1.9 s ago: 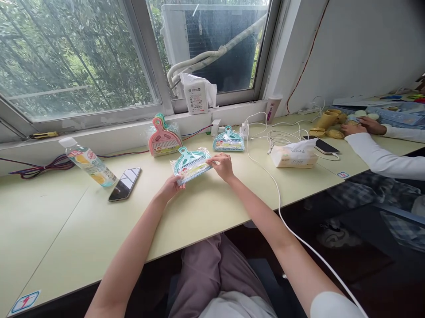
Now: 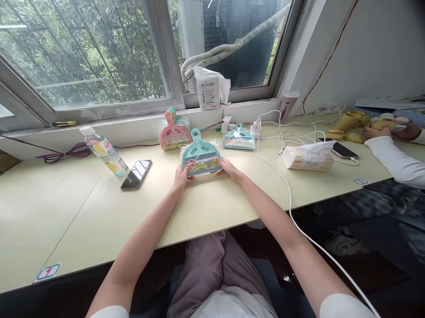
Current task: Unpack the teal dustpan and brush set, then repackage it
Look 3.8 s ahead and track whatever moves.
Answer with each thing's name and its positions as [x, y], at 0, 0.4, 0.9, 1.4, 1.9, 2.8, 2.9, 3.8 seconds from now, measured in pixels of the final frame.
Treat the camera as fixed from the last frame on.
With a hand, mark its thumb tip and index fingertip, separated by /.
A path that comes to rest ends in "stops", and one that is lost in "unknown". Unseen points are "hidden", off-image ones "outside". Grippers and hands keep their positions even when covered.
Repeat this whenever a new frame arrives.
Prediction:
teal dustpan and brush set in clear wrapper: [201, 157] [206, 155] [240, 141] [238, 141] stops
left hand: [191, 165]/[190, 166] [190, 162]/[195, 164] [198, 168]/[204, 173] [201, 175]/[204, 176] stops
right hand: [213, 160]/[212, 159] [217, 161]/[220, 156] [245, 147]/[251, 145] unknown

